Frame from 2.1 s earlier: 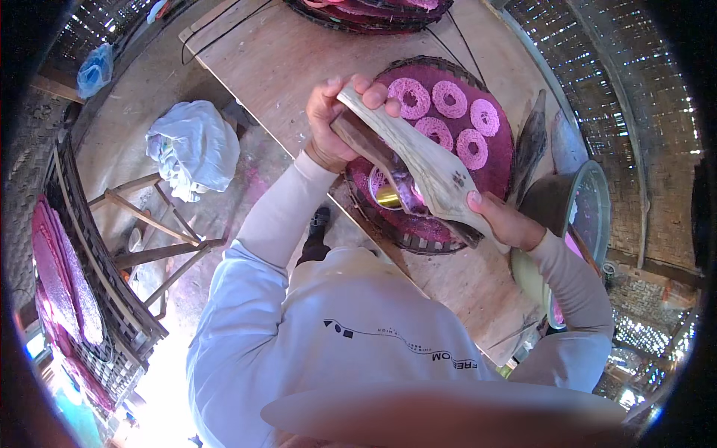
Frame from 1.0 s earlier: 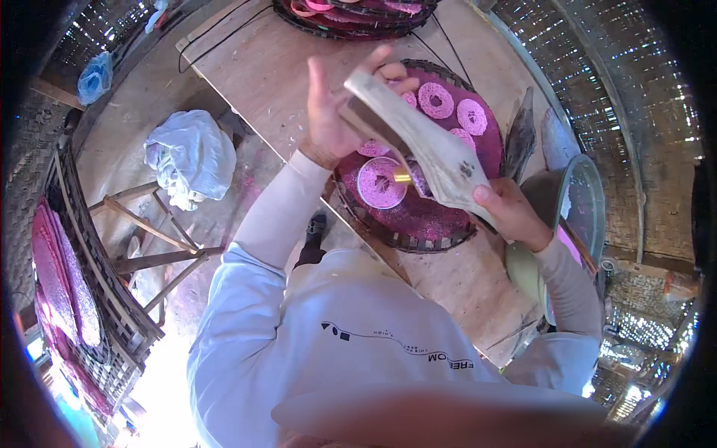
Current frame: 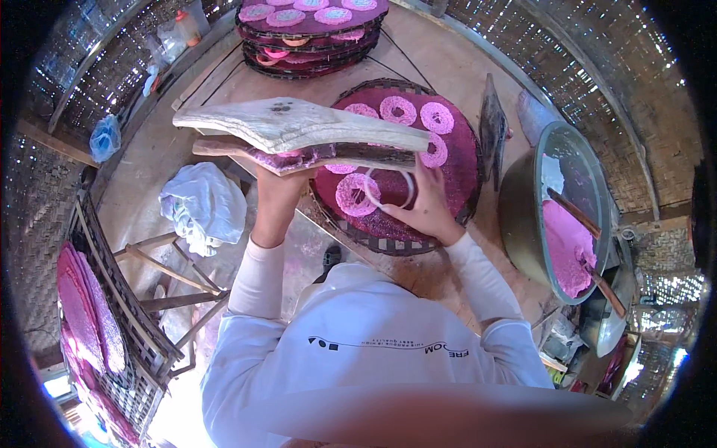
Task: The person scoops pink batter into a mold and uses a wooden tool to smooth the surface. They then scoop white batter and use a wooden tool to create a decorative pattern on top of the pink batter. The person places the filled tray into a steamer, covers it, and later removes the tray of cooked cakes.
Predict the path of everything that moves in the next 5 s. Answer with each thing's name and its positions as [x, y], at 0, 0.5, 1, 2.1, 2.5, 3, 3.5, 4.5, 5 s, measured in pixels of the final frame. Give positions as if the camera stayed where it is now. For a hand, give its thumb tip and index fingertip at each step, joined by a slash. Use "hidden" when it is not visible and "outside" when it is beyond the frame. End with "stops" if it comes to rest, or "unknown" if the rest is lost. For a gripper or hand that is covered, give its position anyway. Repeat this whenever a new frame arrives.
pale wooden press plunger: [286, 123] [376, 129] [443, 152] [429, 163] [414, 173] [433, 147] [316, 126] [296, 127] [239, 131]
wooden press body with brass barrel: [289, 161] [351, 158] [417, 170] [405, 169] [389, 178] [401, 153] [313, 159] [296, 160] [248, 161]
white ring mold: [389, 187] [403, 190] [403, 190] [403, 190] [403, 190] [403, 190] [404, 189] [388, 194] [388, 194]
left hand: [317, 166]/[306, 143] [386, 161]/[376, 131] [332, 61]/[377, 62] [357, 93]/[354, 113] [340, 102]/[342, 120] [434, 174]/[440, 142] [346, 162]/[342, 146] [330, 157]/[324, 138] [275, 150]/[268, 139]
right hand: [386, 209]/[410, 150] [466, 161]/[448, 145] [467, 180]/[452, 208] [446, 176]/[449, 191] [432, 189]/[453, 217] [474, 170]/[448, 183] [399, 213]/[421, 163] [478, 176]/[477, 174] [465, 209]/[450, 204]

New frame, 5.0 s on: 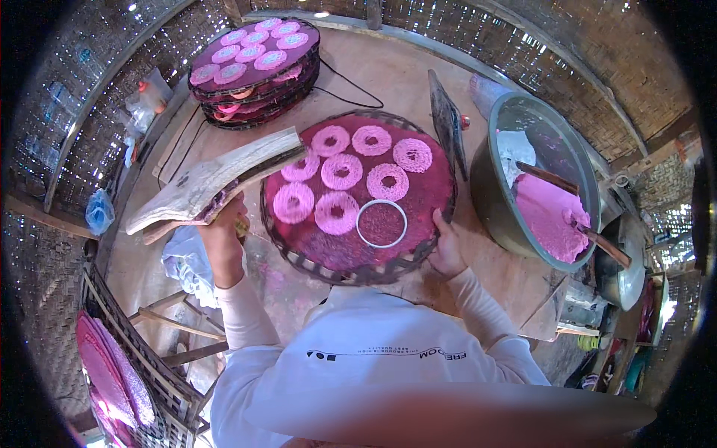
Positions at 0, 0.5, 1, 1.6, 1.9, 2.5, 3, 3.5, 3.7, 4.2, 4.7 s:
pale wooden press plunger: [205, 188] [261, 179] [386, 225] [516, 288] [597, 236] [456, 107] [404, 113] [420, 114] [417, 109] [424, 102] [425, 101]
wooden press body with brass barrel: [218, 212] [260, 211] [345, 202] [391, 240] [407, 230] [376, 219] [352, 182] [387, 169] [390, 157] [396, 141] [402, 148]
round woven tray with magenta mat: [358, 196] [353, 182] [355, 175] stops
long wooden-handled spatula with pink batter: [600, 242] [600, 242] [600, 242] [600, 242] [599, 242] [595, 241] [612, 237] [564, 196] [559, 208] [569, 248] [579, 247]
left hand: [239, 198]/[231, 190] [298, 201]/[285, 180] [405, 234]/[415, 197] [375, 263]/[393, 231] [422, 253]/[431, 223] [416, 169]/[372, 122] [375, 136]/[341, 115] [409, 130]/[381, 108] [413, 130]/[380, 105] [416, 117]/[389, 86] [405, 120]/[397, 101]
right hand: [435, 206]/[420, 206] [412, 234]/[407, 248] [458, 118]/[449, 109] [493, 279]/[513, 269] [670, 230]/[674, 232] [588, 224]/[590, 227] [607, 236]/[609, 236] [549, 206]/[551, 207] [546, 222]/[548, 222] [551, 255]/[551, 252] [582, 268]/[584, 258]

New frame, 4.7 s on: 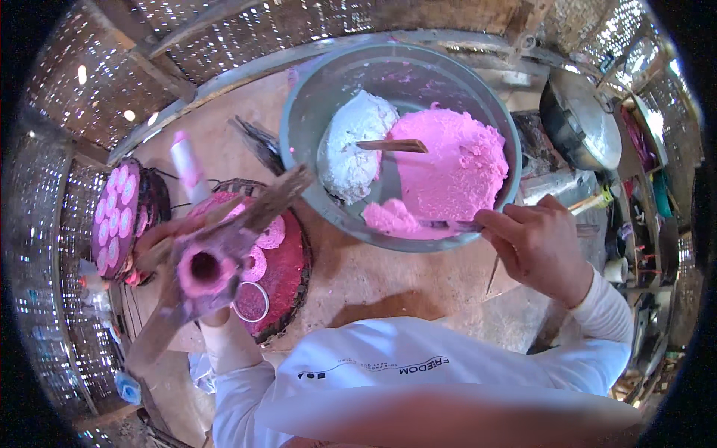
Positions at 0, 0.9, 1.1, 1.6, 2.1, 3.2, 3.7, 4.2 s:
pale wooden press plunger: [197, 206] [157, 232] [158, 215] [149, 224] [206, 322] [272, 307] [266, 332] [217, 279]
wooden press body with brass barrel: [207, 267] [216, 249] [216, 229] [196, 208] [132, 372] [221, 330] [279, 328] [222, 312]
long wooden-handled spatula with pink batter: [465, 226] [309, 287] [314, 255] [317, 316] [499, 159] [521, 188] stops
left hand: [188, 247]/[178, 231] [223, 241]/[207, 233] [214, 217]/[196, 224] [174, 218]/[167, 213] [160, 360]/[119, 328] [243, 328]/[217, 316] [302, 342]/[280, 324] [171, 349]/[155, 280]
right hand: [496, 237]/[491, 225] [388, 323]/[342, 303] [369, 289]/[351, 268] [376, 315]/[358, 304] [499, 162]/[503, 163] [267, 342]/[244, 232] [287, 373]/[247, 296] [245, 309]/[257, 307]

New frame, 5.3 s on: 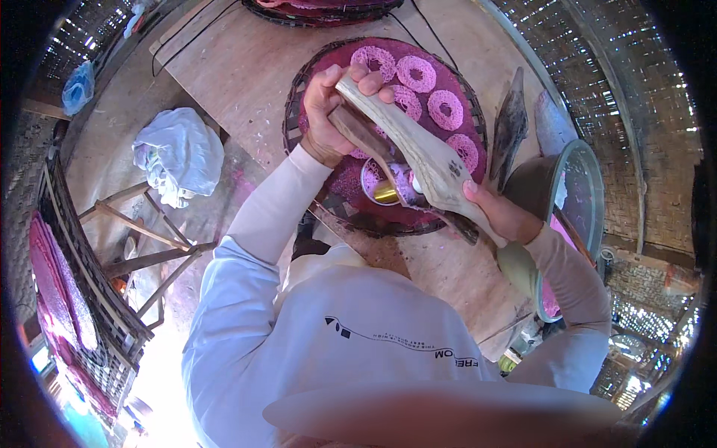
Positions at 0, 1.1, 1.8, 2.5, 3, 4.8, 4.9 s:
pale wooden press plunger: [435, 166] [446, 173] [339, 71] [411, 95] [531, 176] [480, 182] [476, 186]
wooden press body with brass barrel: [403, 185] [416, 189] [342, 135] [418, 153] [497, 168] [463, 171] [457, 176]
white ring mold: [385, 180] [385, 180] [385, 178] [442, 198] [449, 197] stops
left hand: [328, 67]/[348, 80] [311, 56]/[383, 57] [360, 124]/[355, 96] [399, 147]/[398, 114] [486, 196]/[501, 159] [457, 72]/[439, 89] [451, 78]/[434, 94]
right hand: [462, 182]/[440, 206] [475, 193]/[456, 199] [385, 202]/[397, 144] [427, 210]/[471, 173] [543, 239]/[507, 218] [486, 206]/[476, 237] [483, 211]/[473, 247]

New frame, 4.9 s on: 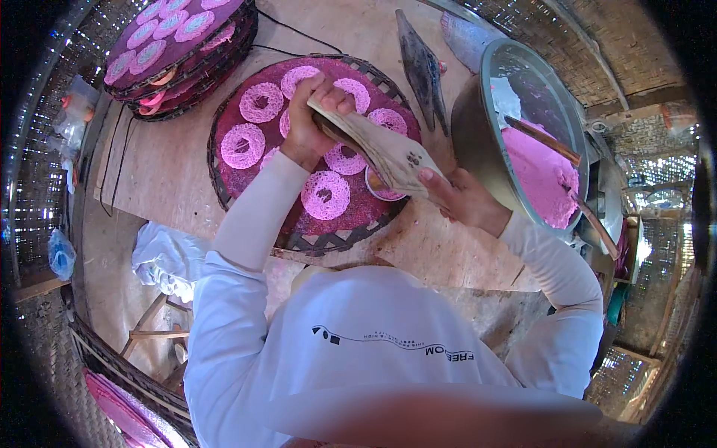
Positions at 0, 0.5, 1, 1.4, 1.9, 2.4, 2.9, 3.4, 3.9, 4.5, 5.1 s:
pale wooden press plunger: [399, 158] [436, 127] [185, 143] [171, 145] [309, 199] [141, 232] [105, 201] [115, 175] stops
wooden press body with brass barrel: [370, 164] [402, 136] [219, 192] [196, 197] [288, 237] [163, 265] [110, 221] [116, 203] stops
white ring mold: [388, 178] [388, 178] [389, 176] [394, 175] [456, 229] stops
dark wooden press plunger: [416, 67] [416, 67] [416, 67] [416, 67] [416, 67] [430, 69] [418, 62] [446, 79] [324, 151] [502, 240] [415, 78]
dark wooden press body with barrel: [431, 67] [431, 67] [431, 67] [431, 67] [431, 67] [432, 67] [433, 66] [463, 93] [307, 176] [361, 185] [281, 194]
left hand: [320, 75]/[314, 100] [424, 168]/[429, 113] [249, 134]/[235, 116] [240, 143]/[233, 130] [306, 196]/[290, 153] [169, 198]/[159, 191] [155, 198]/[152, 199] [150, 175]/[128, 153] [348, 187]/[360, 141] [347, 204]/[366, 176] [340, 165]/[340, 112]
right hand: [425, 174]/[441, 208] [480, 155]/[450, 176] [380, 202]/[411, 149] [390, 197]/[427, 145] [447, 227]/[478, 204] [422, 133]/[439, 114] [418, 90]/[441, 78] [450, 145]/[455, 129] [392, 208]/[407, 160] [452, 150]/[488, 100] [521, 79]/[489, 74]

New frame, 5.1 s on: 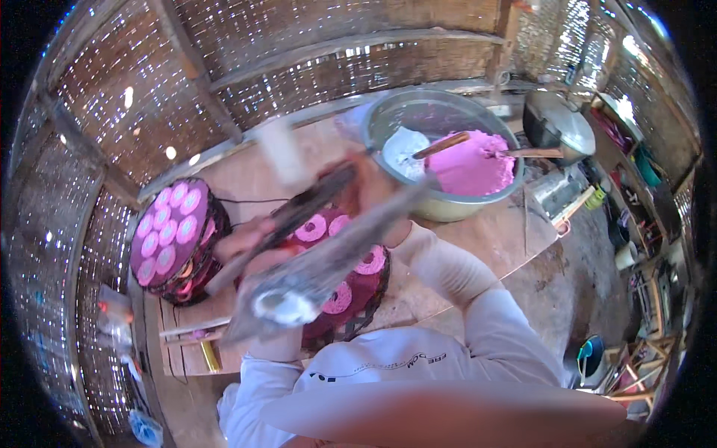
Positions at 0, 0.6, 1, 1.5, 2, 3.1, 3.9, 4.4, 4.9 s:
flat wooden spatula with white batter: [441, 144] [448, 117] [447, 137] [421, 163] [466, 122] [409, 159] [320, 206] [348, 185] [411, 139]
dark wooden press plunger: [297, 207] [230, 228] [238, 215] [258, 211] [245, 228] [289, 167] [246, 175] [250, 167] [258, 200]
dark wooden press body with barrel: [289, 300] [234, 296] [244, 275] [259, 264] [252, 282] [320, 202] [274, 191] [280, 185] [231, 194]
left hand: [307, 267]/[290, 241] [227, 255]/[209, 251] [240, 245]/[225, 236] [262, 238]/[246, 223] [254, 259]/[236, 243] [316, 174]/[303, 175] [240, 184]/[265, 167] [235, 179]/[262, 164] [246, 189]/[225, 178]
right hand: [361, 147]/[344, 163] [424, 128]/[429, 130] [450, 142]/[445, 139] [426, 170]/[418, 167] [460, 122]/[461, 122] [420, 168]/[406, 157] [357, 239]/[335, 204] [383, 205]/[372, 186] [436, 160]/[429, 155]

